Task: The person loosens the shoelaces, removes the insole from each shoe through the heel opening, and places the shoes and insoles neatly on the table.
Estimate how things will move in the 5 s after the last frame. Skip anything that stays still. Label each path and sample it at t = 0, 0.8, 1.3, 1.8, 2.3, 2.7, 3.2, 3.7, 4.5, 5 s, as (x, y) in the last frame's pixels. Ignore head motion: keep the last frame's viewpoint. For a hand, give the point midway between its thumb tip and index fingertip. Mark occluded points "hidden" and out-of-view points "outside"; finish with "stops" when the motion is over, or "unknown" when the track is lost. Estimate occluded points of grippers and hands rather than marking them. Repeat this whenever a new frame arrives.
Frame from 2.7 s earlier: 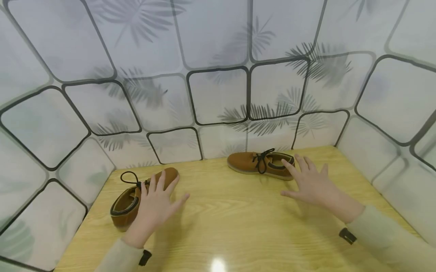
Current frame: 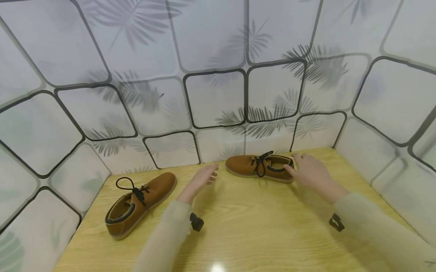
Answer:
brown leather shoe with black laces: (260, 168) (260, 168) (260, 168) (260, 168) (260, 167) (260, 169) (257, 172) (250, 177) (240, 185) (234, 192)
left hand: (218, 166) (218, 162) (218, 163) (220, 162) (220, 162) (219, 163) (219, 168) (216, 177) (204, 188) (197, 196)
right hand: (289, 160) (290, 161) (289, 164) (290, 165) (290, 165) (289, 167) (286, 167) (280, 171) (271, 176) (265, 183)

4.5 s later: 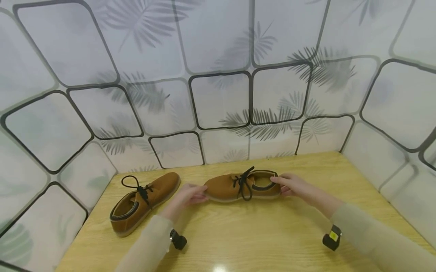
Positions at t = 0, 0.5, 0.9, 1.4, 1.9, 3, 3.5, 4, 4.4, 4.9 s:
brown leather shoe with black laces: (243, 187) (237, 193) (232, 201) (230, 205) stops
left hand: (207, 189) (200, 196) (195, 205) (193, 209) stops
right hand: (275, 179) (268, 186) (265, 192) (263, 196) (262, 196) (261, 194) (257, 189) (251, 183) (245, 185) (237, 189)

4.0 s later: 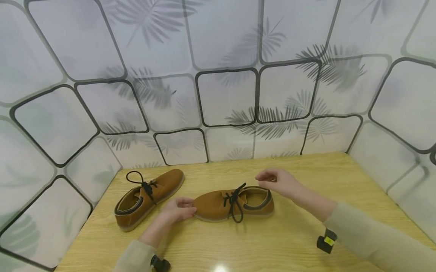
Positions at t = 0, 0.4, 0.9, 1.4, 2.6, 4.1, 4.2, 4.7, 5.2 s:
right hand: (257, 182) (250, 183) (242, 187) (241, 188) (238, 194) (238, 194) (239, 194) (241, 185) (235, 190)

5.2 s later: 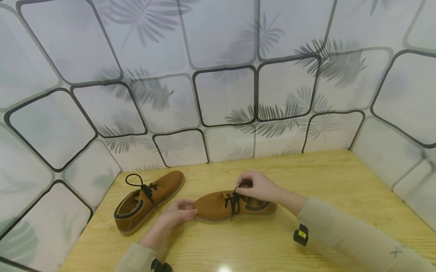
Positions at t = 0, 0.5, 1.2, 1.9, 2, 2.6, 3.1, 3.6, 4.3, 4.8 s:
right hand: (236, 190) (238, 185) (240, 190) (238, 189) (239, 188) (239, 186) (238, 194) (240, 189) (242, 184) (238, 195)

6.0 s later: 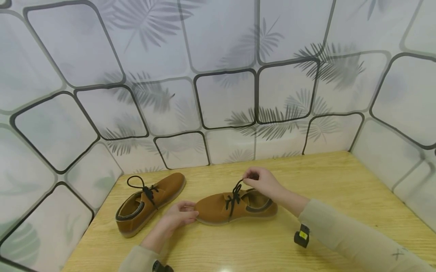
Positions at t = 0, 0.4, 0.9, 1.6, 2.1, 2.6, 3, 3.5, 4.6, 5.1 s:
right hand: (243, 180) (244, 175) (244, 176) (237, 191) (236, 195) (237, 195) (237, 196) (237, 191) stops

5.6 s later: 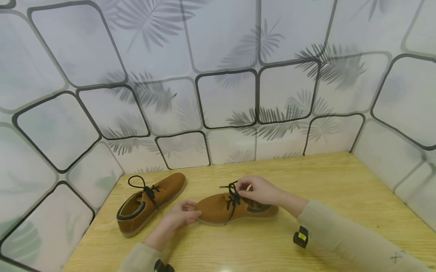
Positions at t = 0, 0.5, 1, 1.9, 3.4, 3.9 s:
right hand: (237, 193) (239, 187) (238, 194) (237, 190) (239, 190) (242, 181)

